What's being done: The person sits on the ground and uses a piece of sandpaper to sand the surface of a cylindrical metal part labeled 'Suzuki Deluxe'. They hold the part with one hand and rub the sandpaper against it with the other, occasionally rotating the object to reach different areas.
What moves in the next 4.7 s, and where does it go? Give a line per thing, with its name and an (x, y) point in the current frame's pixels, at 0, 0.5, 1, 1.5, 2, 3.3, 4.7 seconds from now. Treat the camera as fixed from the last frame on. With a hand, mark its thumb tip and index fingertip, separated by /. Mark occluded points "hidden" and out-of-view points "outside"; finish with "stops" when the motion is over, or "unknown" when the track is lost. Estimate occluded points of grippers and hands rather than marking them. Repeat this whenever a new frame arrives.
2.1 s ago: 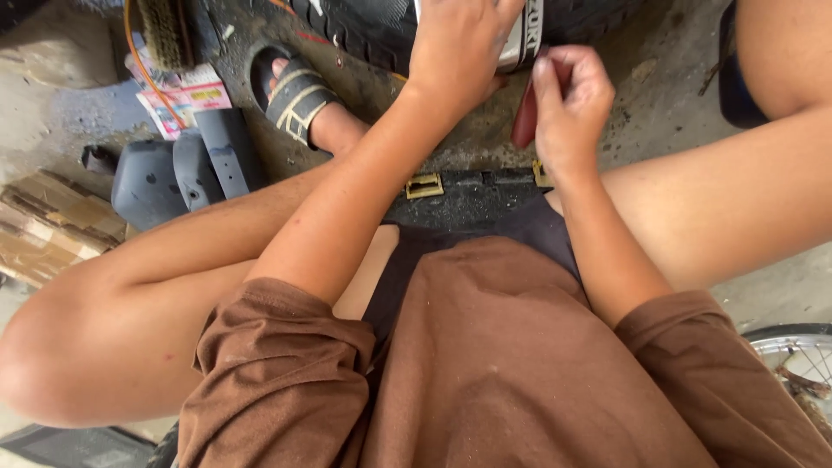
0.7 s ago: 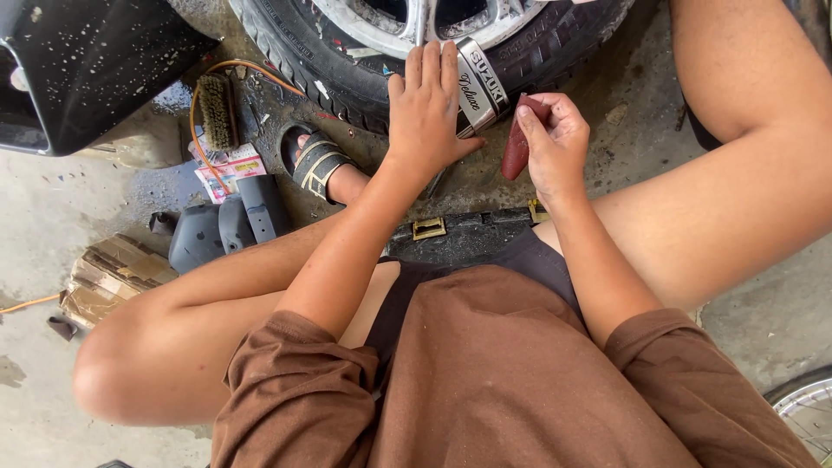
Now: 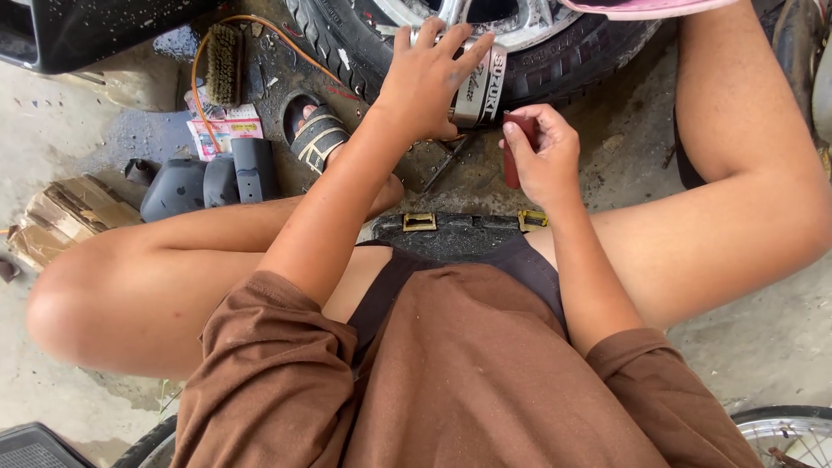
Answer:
chrome Suzuki Deluxe metal part: (477, 85) (500, 63) (503, 59) (507, 53) (518, 68) (461, 60) (460, 37)
folded reddish-brown sandpaper: (515, 148) (512, 118) (528, 91) (520, 126) (544, 132) (501, 149) (521, 142)
left hand: (453, 134)/(489, 37) (459, 71)/(528, 32) unknown
right hand: (509, 125)/(510, 122) (496, 114)/(492, 107) (514, 86)/(510, 81) (513, 88)/(516, 83) (531, 91)/(530, 89) (488, 111)/(489, 106) (502, 102)/(501, 106)

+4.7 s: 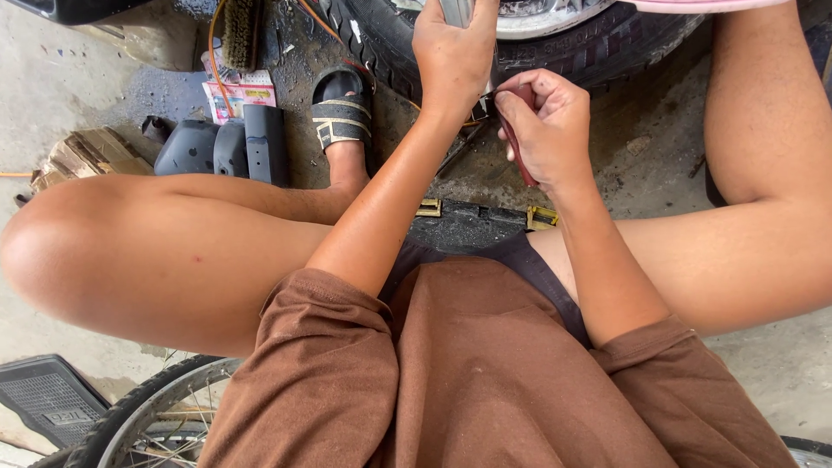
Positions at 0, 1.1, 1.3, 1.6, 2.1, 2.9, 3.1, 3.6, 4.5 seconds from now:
chrome Suzuki Deluxe metal part: (462, 18) (488, 100) (490, 102) (480, 103) (458, 26) (455, 21) (464, 21) (478, 45) (484, 105)
left hand: outside/(473, 18) (488, 4)/(454, 39) (484, 9)/(475, 28) outside/(460, 27) outside/(472, 20) outside/(473, 1) outside/(466, 17) outside/(463, 16) outside/(456, 32)
right hand: (500, 93)/(497, 97) (506, 89)/(501, 96) (504, 95)/(500, 101) (501, 93)/(497, 100) (500, 101)/(497, 106) (498, 95)/(495, 105) (506, 107)/(504, 112) (502, 112)/(497, 105) (503, 95)/(497, 98)

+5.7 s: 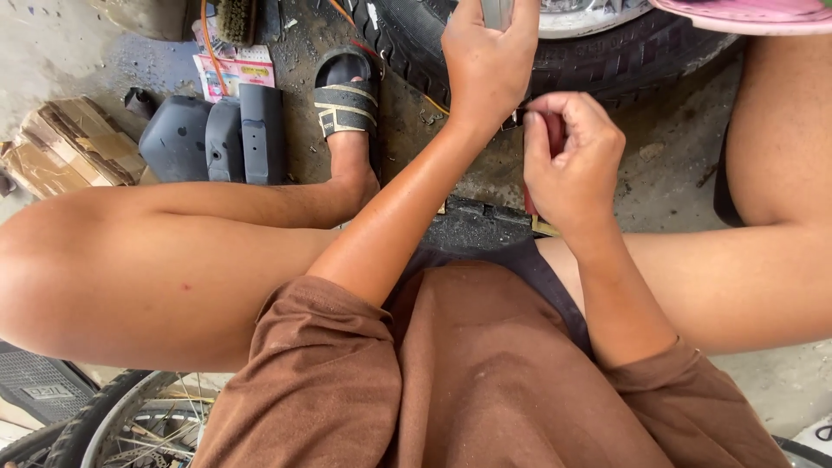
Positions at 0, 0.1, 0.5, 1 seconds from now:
chrome Suzuki Deluxe metal part: (497, 21) (490, 21) (502, 50) (520, 60)
folded reddish-brown sandpaper: (546, 151) (541, 144) (541, 190) (542, 161)
left hand: outside/(502, 24) outside/(496, 26) outside/(498, 19) outside/(512, 2)
right hand: (536, 113)/(528, 115) (534, 109)/(525, 113) (528, 149)/(527, 143) (539, 123)/(536, 118)

